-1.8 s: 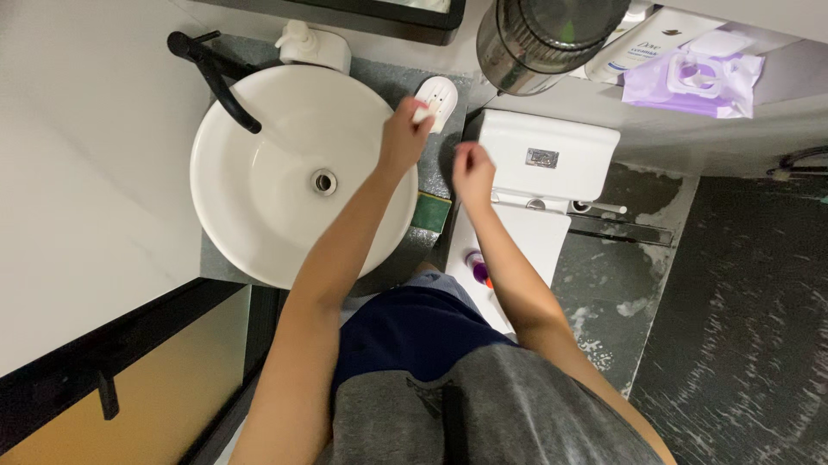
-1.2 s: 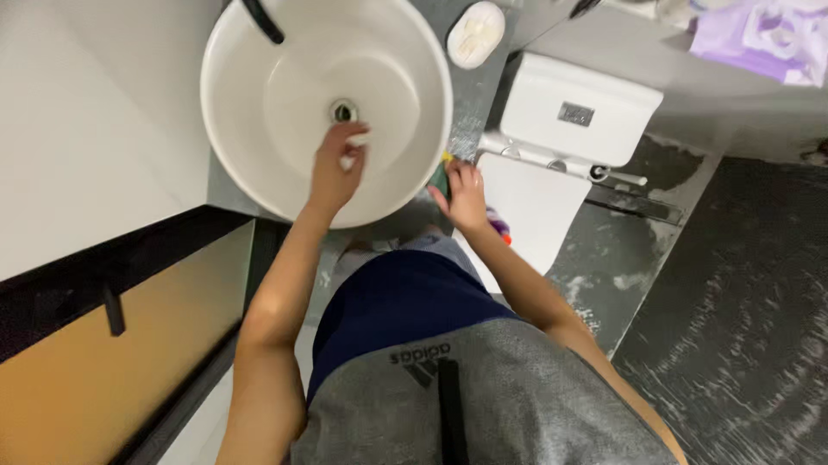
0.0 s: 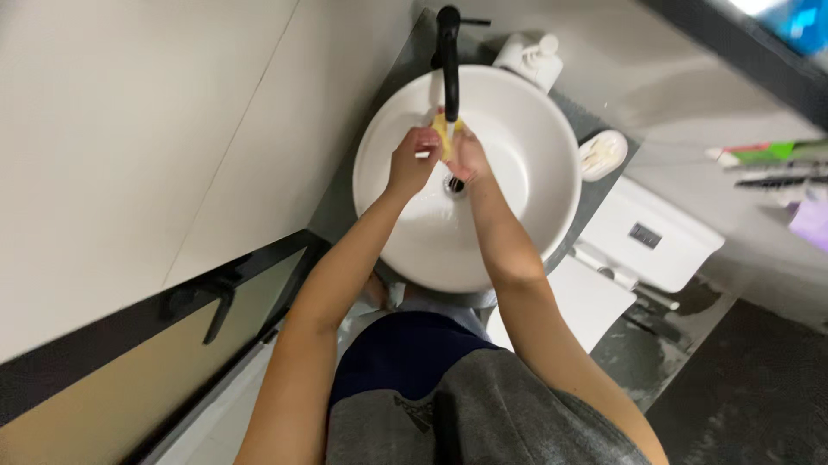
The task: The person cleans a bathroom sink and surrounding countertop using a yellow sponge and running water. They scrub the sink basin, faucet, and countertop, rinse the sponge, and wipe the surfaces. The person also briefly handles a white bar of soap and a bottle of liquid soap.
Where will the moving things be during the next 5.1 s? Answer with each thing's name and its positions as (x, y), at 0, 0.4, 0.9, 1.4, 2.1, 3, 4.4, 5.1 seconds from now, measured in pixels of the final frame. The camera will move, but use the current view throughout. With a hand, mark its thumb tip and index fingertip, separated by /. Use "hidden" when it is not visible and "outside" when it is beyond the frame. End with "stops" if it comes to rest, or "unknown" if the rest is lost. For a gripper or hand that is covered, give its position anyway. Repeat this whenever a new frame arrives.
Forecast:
yellow and green sponge: (444, 133) (446, 144) (449, 157) (452, 169) (362, 209) (414, 256) (497, 265) (558, 210)
left hand: (439, 148)/(434, 134) (452, 125)/(446, 129) (445, 172)/(431, 180) (416, 228)/(411, 200) (276, 343)/(278, 332) (291, 342)/(296, 334) (374, 318)/(378, 309) (368, 307)/(371, 299)
right hand: (448, 130)/(441, 110) (436, 130)/(436, 113) (439, 121)/(435, 121) (447, 180)/(452, 172) (354, 221)/(358, 198) (395, 265)/(410, 253) (482, 277)/(483, 272) (545, 224)/(563, 219)

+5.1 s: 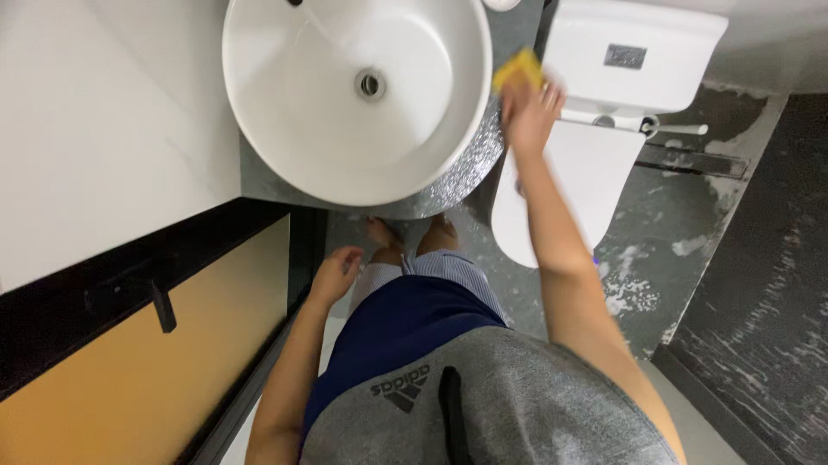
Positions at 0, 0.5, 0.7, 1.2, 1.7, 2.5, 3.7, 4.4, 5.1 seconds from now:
yellow and green sponge: (517, 72) (403, 212) (323, 277) (387, 118) (340, 54) (341, 52) (277, 192) (398, 231) (524, 128)
left hand: (356, 260)/(359, 251) (336, 283)/(339, 276) (311, 288)/(314, 282) (294, 305)/(299, 298) (324, 291)/(324, 281) (319, 279)/(319, 272) (301, 363)/(305, 355) (300, 357)/(304, 349) (323, 300)/(324, 290)
right hand: (508, 95)/(526, 80) (407, 231)/(405, 227) (331, 262)/(334, 261) (409, 104)/(382, 98) (359, 17)/(325, 23) (320, 18)/(337, 45) (287, 186)/(269, 168) (416, 245)/(402, 226) (510, 156)/(514, 137)

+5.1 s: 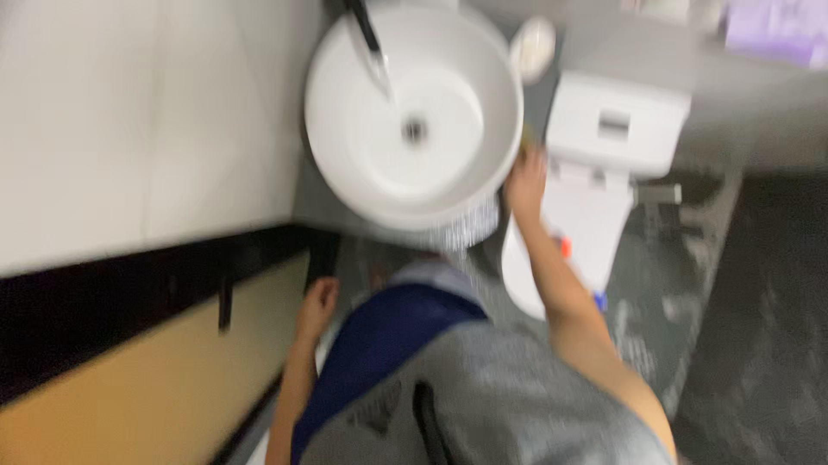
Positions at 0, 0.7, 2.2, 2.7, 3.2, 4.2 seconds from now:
yellow and green sponge: (527, 139) (371, 42) outside (245, 2) outside outside
left hand: (334, 285)/(335, 277) (376, 28)/(371, 16) (319, 182)/(308, 157) (312, 219)/(302, 201) (312, 210)/(309, 199) (317, 229)/(318, 220)
right hand: (515, 163)/(519, 147) (389, 33)/(375, 39) outside (214, 21)/outside (224, 30)/outside outside

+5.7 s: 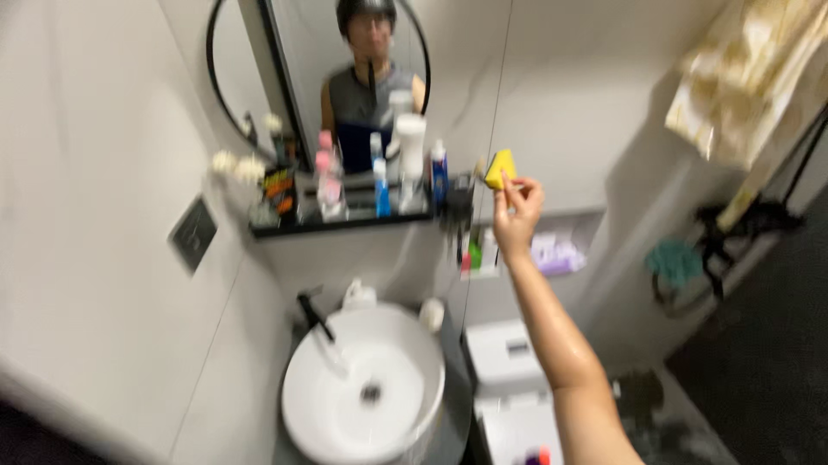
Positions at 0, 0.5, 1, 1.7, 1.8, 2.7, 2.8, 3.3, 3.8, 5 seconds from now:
yellow and green sponge: (501, 169) outside (445, 109) (448, 57) (441, 65) (452, 54) (439, 93) (489, 74) (485, 115) hidden
blue toothpaste tube: (439, 171) (439, 171) (439, 171) (439, 171) (439, 171) (439, 171) (439, 171) (439, 171) (439, 171) (457, 158)
right hand: (497, 192)/(500, 178) outside (457, 117)/(439, 112) (454, 88)/(438, 75) (446, 95)/(430, 81) (455, 85)/(445, 80) (454, 100)/(442, 96) (483, 106)/(476, 102) (502, 123)/(487, 116) (417, 154)/(406, 158)

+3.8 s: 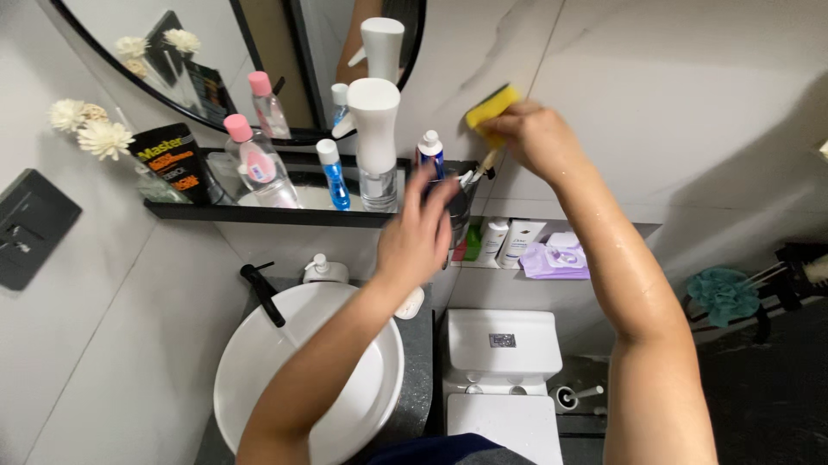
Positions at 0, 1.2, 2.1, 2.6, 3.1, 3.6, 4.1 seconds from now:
yellow and green sponge: (493, 110) hidden (547, 156) (521, 202) (471, 273) (380, 334) (297, 388)
blue toothpaste tube: (430, 155) (449, 155) (464, 152) stops
left hand: (442, 228)/(447, 191) (471, 205)/(471, 162) (469, 385)/(478, 373) (384, 428)/(386, 414) outside/(383, 452) outside/(302, 457) (252, 458)/(253, 448)
right hand: (517, 126)/(496, 113) (389, 152)/(378, 151) (539, 168)/(539, 158) (509, 210)/(509, 208) (475, 277)/(476, 275) (385, 345)/(384, 338) (303, 391)/(302, 391)

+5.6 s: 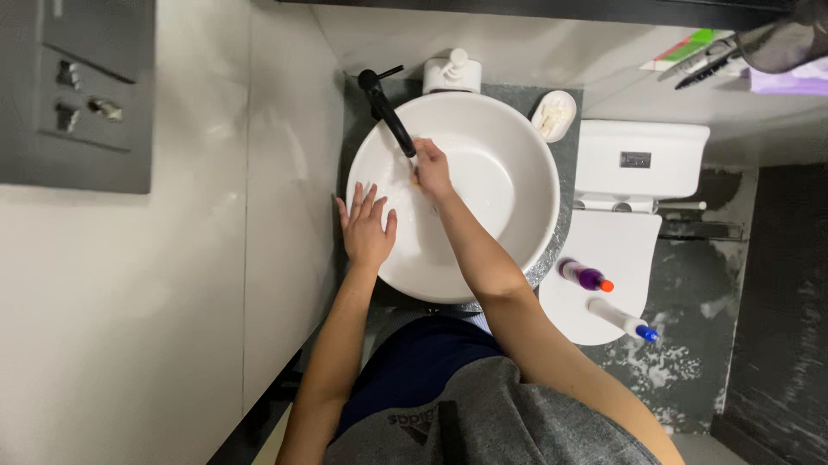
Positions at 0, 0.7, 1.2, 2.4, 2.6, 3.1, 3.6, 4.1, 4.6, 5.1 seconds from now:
yellow and green sponge: (415, 174) (439, 190) (458, 203) outside outside outside outside outside outside outside
white spray bottle with clear base: outside outside outside outside outside (428, 155) (433, 172) (410, 178) (428, 165) outside
small blue bottle with white cap: outside outside outside outside outside (401, 182) (409, 197) (391, 205) (401, 191) hidden
left hand: (392, 211)/(386, 201) (394, 203)/(385, 189) (409, 192)/(400, 177) unknown
right hand: (417, 143)/(408, 145) (390, 200)/(396, 196) (448, 204)/(464, 196) outside outside outside outside outside outside outside

